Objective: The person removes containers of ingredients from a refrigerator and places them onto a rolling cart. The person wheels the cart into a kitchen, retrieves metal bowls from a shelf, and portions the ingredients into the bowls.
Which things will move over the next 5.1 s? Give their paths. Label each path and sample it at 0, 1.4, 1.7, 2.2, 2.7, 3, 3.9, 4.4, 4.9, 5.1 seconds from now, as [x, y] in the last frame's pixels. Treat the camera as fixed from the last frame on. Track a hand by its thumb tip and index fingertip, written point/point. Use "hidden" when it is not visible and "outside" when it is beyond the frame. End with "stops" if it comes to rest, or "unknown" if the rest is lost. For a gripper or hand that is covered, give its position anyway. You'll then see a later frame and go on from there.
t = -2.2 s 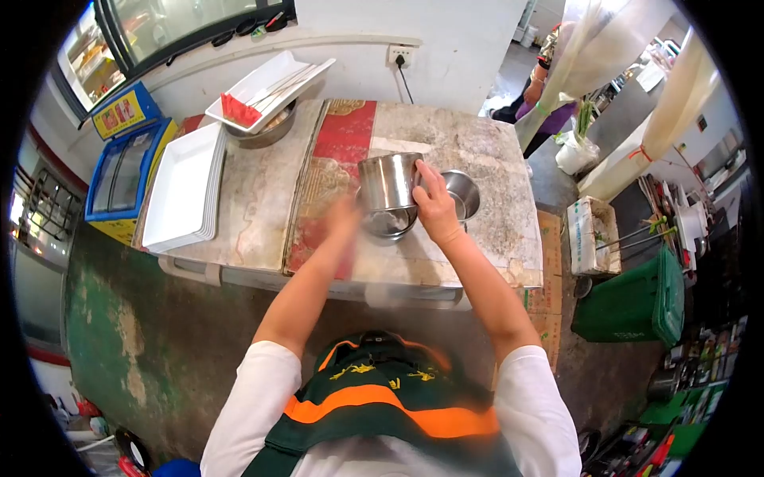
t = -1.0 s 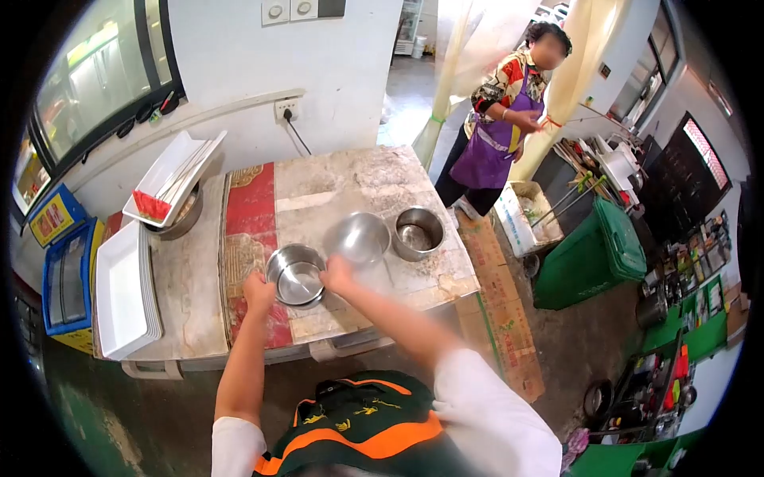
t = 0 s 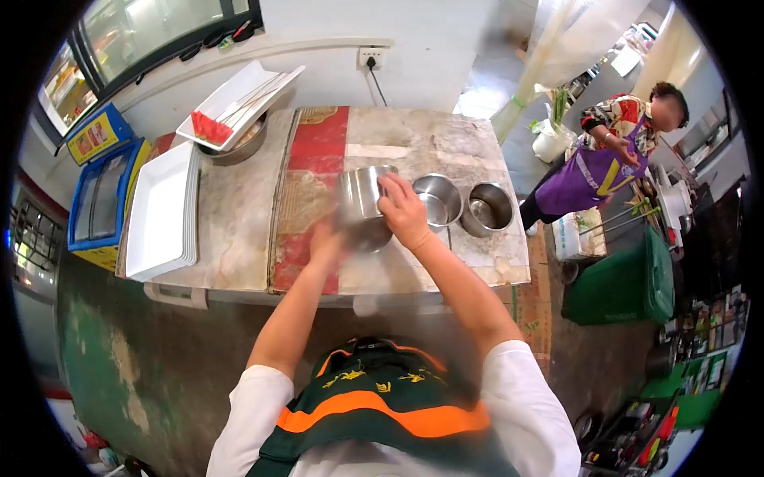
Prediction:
small steel pot with dark bottom: [487, 209] [487, 209] [486, 206] [479, 201] [462, 296] [439, 378] [250, 472] [106, 389] [52, 318] [45, 312]
small shiny steel pot: [436, 200] [436, 200] [437, 199] [432, 199] [454, 341] [460, 441] outside [110, 409] [50, 333] [42, 323]
shiny steel pot: [366, 196] [463, 255] [459, 252] [460, 249] [470, 346] [471, 404] [284, 455] [121, 386] [59, 321] [50, 310]
small steel pot with brown base: [366, 235] [591, 347] [615, 310] [571, 239] [557, 173] [547, 141] [101, 209] [68, 206] [48, 201] [38, 217]
left hand: [351, 231]/[342, 220] [456, 240]/[476, 209] [461, 229]/[473, 215] [456, 224]/[463, 216] unknown
right hand: [390, 203]/[389, 200] [576, 373]/[586, 371] [601, 337]/[610, 334] [579, 262]/[580, 256] unknown

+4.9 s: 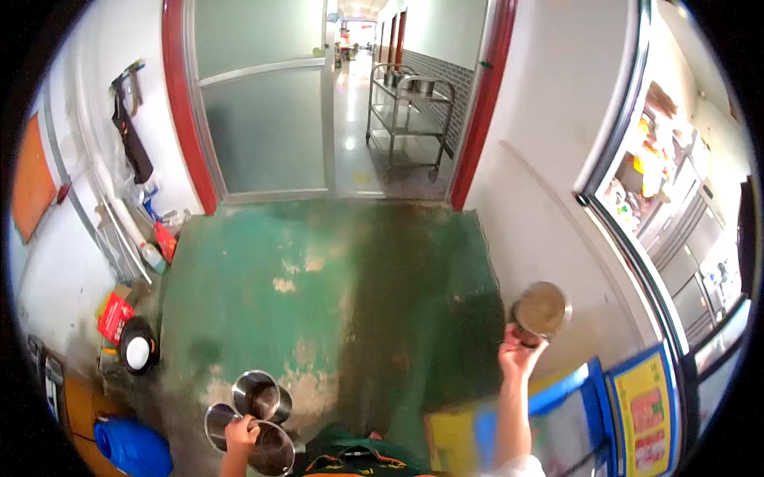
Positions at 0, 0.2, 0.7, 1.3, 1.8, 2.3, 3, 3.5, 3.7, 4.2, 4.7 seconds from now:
small steel pot with dark bottom: [260, 397] [267, 307] [372, 111] [385, 53] [405, 80] [413, 79] stops
small shiny steel pot: [222, 427] [230, 335] [343, 121] [365, 63] [395, 81] [405, 81] stops
shiny steel pot: [270, 448] [277, 364] [361, 135] [379, 67] [386, 82] [397, 81] stops
small steel pot with brown base: [540, 312] [468, 213] [460, 126] [415, 57] [428, 90] [432, 75] stops
large steel pot for leafy herbs: hidden hidden [407, 85] [407, 85] [407, 85] [407, 85] [410, 85] [417, 78] [424, 72] stops
metal spoon: hidden hidden hidden [412, 85] [412, 85] [412, 85] [400, 85] [415, 64] [424, 60] hidden hidden
left hand: [257, 429]/[253, 423] [265, 347]/[260, 341] [356, 135]/[360, 130] [378, 68]/[379, 66] [395, 88]/[397, 89] [402, 88]/[408, 88] [404, 87]/[405, 88] [409, 78]/[410, 81] [414, 71]/[418, 74] [418, 72]/[425, 68] [418, 75]/[425, 70]
right hand: [549, 336]/[527, 325] [489, 226]/[477, 233] [468, 126]/[470, 129] [418, 58]/[422, 60] [425, 91]/[428, 92] [427, 78]/[429, 76] [412, 84]/[412, 86] [415, 65]/[416, 66] [421, 60]/[423, 62] [423, 69]/[426, 68] [418, 74]/[421, 75]

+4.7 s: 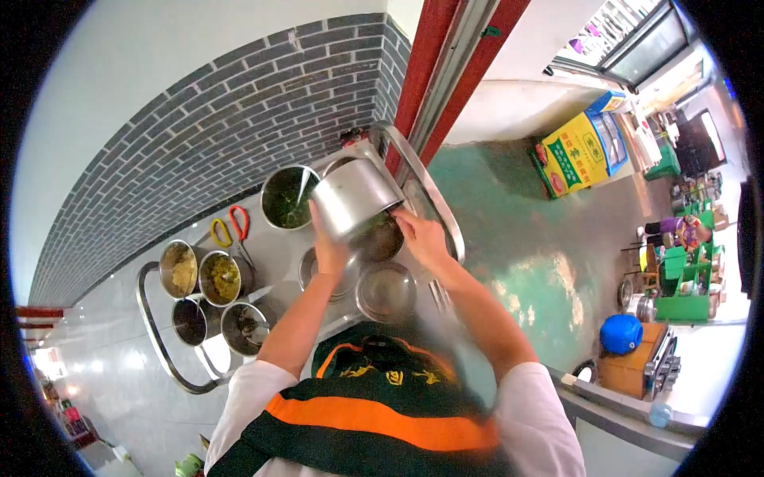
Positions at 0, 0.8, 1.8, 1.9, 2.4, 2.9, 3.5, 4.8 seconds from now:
large steel pot for leafy herbs: [356, 200] [376, 210] [376, 207] [371, 201] [352, 179] [359, 184] [365, 178] [304, 200]
left hand: [339, 230]/[310, 201] [353, 223]/[334, 200] [351, 224]/[333, 194] [351, 220]/[330, 191] [324, 218]/[303, 179] [333, 213]/[307, 180] [340, 212]/[319, 180] [295, 233]/[270, 219]
right hand: [399, 221]/[396, 214] [399, 235]/[400, 236] [405, 244]/[402, 235] [409, 252]/[402, 241] [358, 191]/[356, 172] [348, 192]/[344, 182] [349, 195]/[352, 168] [389, 237]/[379, 230]

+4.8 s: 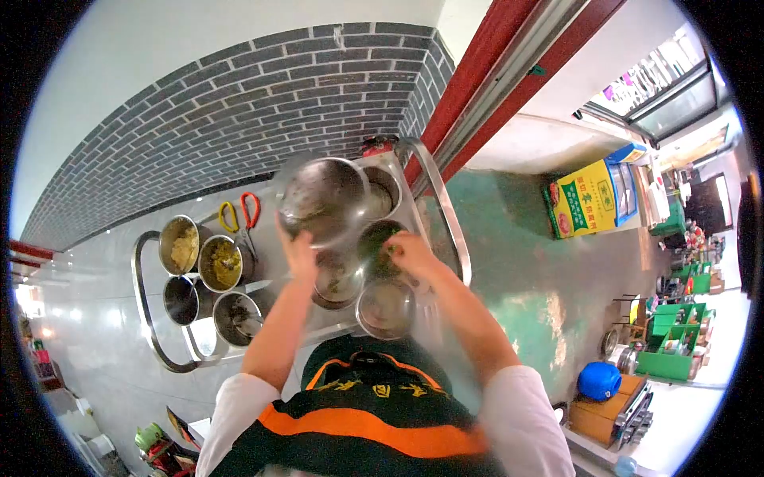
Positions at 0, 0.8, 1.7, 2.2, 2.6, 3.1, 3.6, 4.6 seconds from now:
small shiny steel pot: [334, 278] [334, 278] [319, 266] [360, 232] [364, 229] [380, 218] [383, 206] [385, 203]
large steel pot for leafy herbs: [322, 203] [269, 260] [248, 334] [310, 300] [297, 305] stops
left hand: [308, 236]/[284, 216] [274, 292]/[279, 287] [252, 365]/[260, 357] [305, 325]/[313, 324] [313, 311]/[303, 300] [347, 245]/[330, 205] [352, 237]/[332, 192] [359, 234]/[342, 192]
right hand: [399, 256]/[391, 247] [426, 256]/[424, 252] [331, 303]/[326, 296] [371, 278]/[364, 271] [378, 275]/[372, 268] [373, 235]/[373, 214] [382, 217]/[381, 206] [386, 243]/[378, 237]

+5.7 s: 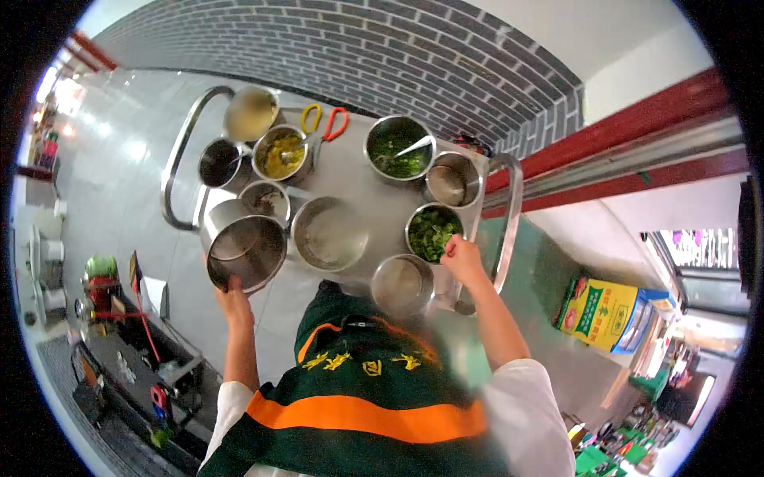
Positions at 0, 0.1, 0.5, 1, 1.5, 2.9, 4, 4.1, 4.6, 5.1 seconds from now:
small shiny steel pot: [245, 247] [238, 261] [241, 274] [224, 272] [214, 230] stops
large steel pot for chopped scallions: [399, 148] [399, 148] [399, 148] [399, 148] [399, 148] [388, 144] [453, 157] [460, 161] [471, 162] [471, 157]
metal spoon: hidden hidden [418, 225] [323, 239] hidden [337, 245] stops
left hand: [233, 269]/[214, 255] [229, 286]/[219, 275] [236, 304]/[230, 289] [224, 297]/[230, 285] [219, 249]/[230, 244] [357, 164]/[346, 128] [418, 170]/[435, 138] [430, 169]/[450, 146] [451, 164]/[443, 135] [445, 168]/[455, 142]
right hand: [445, 256]/[451, 250] [444, 259]/[448, 253] [431, 256]/[433, 248] [332, 248]/[332, 244] [358, 236]/[364, 226] [415, 154]/[415, 126] [468, 229]/[472, 203] [471, 231]/[476, 206] [466, 218]/[465, 202] [473, 214]/[472, 192]

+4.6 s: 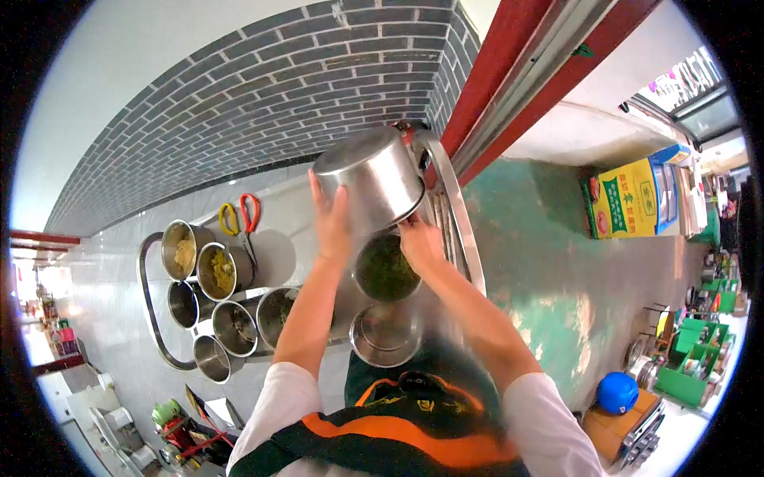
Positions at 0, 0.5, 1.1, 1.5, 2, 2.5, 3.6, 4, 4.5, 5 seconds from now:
large steel pot for chopped scallions: [369, 179] [362, 176] [345, 172] [349, 168] [348, 170] [351, 160] [262, 213] [210, 327] [195, 406] [280, 333]
metal spoon: [302, 330] [302, 330] [302, 330] [302, 330] [302, 330] [302, 330] [302, 330] [302, 330] [278, 320] [255, 309]
metal spoon: hidden hidden [362, 178] [377, 178] [380, 178] [380, 178] [375, 199] hidden hidden hidden
left hand: [346, 198]/[319, 175] [344, 206]/[325, 181] [320, 207]/[286, 171] [323, 207]/[291, 165] [322, 209]/[296, 164] [321, 200]/[300, 155] [257, 248]/[244, 232] [208, 360]/[207, 352] [208, 429]/[209, 425] [269, 362]/[261, 347]
right hand: [408, 233]/[398, 217] [409, 228]/[392, 207] [387, 195]/[369, 178] [393, 193]/[374, 176] [394, 191]/[387, 184] [404, 194]/[380, 175] [417, 228]/[400, 214] [329, 307]/[324, 298] [309, 322]/[300, 305] [299, 339]/[294, 322]

